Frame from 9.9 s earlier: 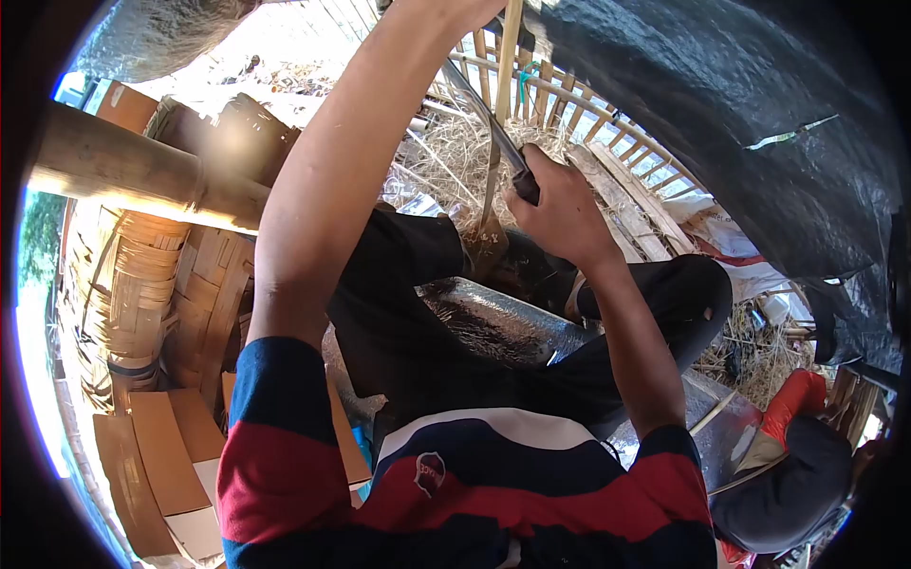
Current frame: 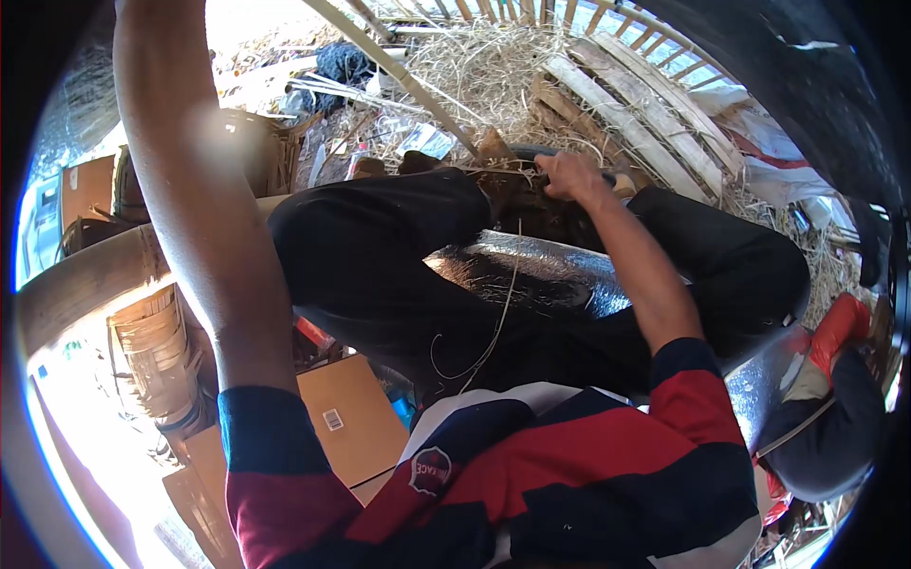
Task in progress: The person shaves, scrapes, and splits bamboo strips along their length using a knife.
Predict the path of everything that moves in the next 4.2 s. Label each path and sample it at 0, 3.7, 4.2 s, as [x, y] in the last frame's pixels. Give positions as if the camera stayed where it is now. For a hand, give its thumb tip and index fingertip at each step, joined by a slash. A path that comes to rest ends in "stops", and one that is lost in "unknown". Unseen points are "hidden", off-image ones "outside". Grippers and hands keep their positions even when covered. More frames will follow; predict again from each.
long bamboo strip: [382, 60] [433, 84] [451, 67]
machete with dark handle: [530, 154] [818, 346] [693, 365]
right hand: [552, 188]/[545, 164] [796, 373]/[810, 359] [659, 407]/[672, 409]

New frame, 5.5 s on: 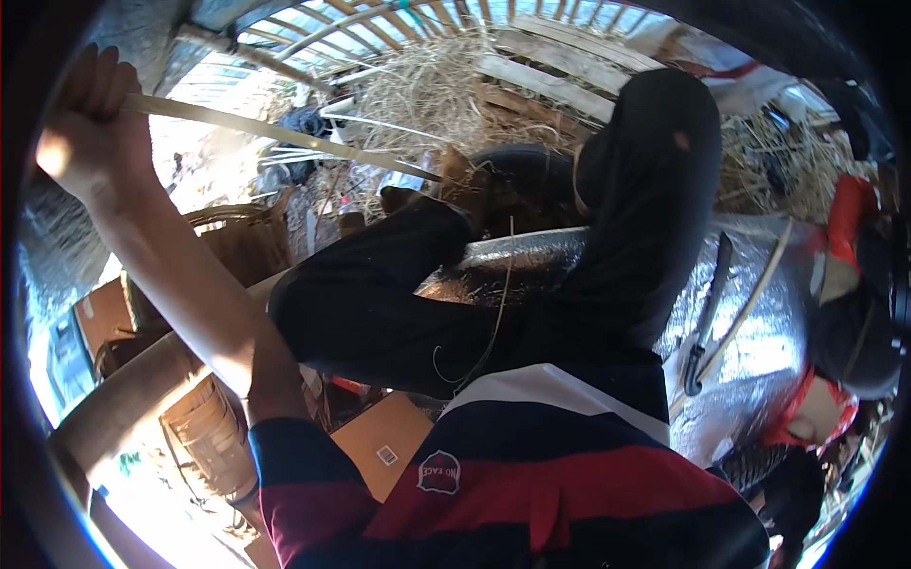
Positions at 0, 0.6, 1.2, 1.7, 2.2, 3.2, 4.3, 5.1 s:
long bamboo strip: [263, 131] [295, 113] [364, 192] hidden hidden [282, 127] [321, 154] [316, 155]
thin curled bamboo shaving: [500, 316] [500, 316] [505, 279] hidden hidden hidden hidden hidden
right hand: [659, 362]/[668, 352] [686, 362]/[695, 356] [513, 345]/[481, 325] unknown

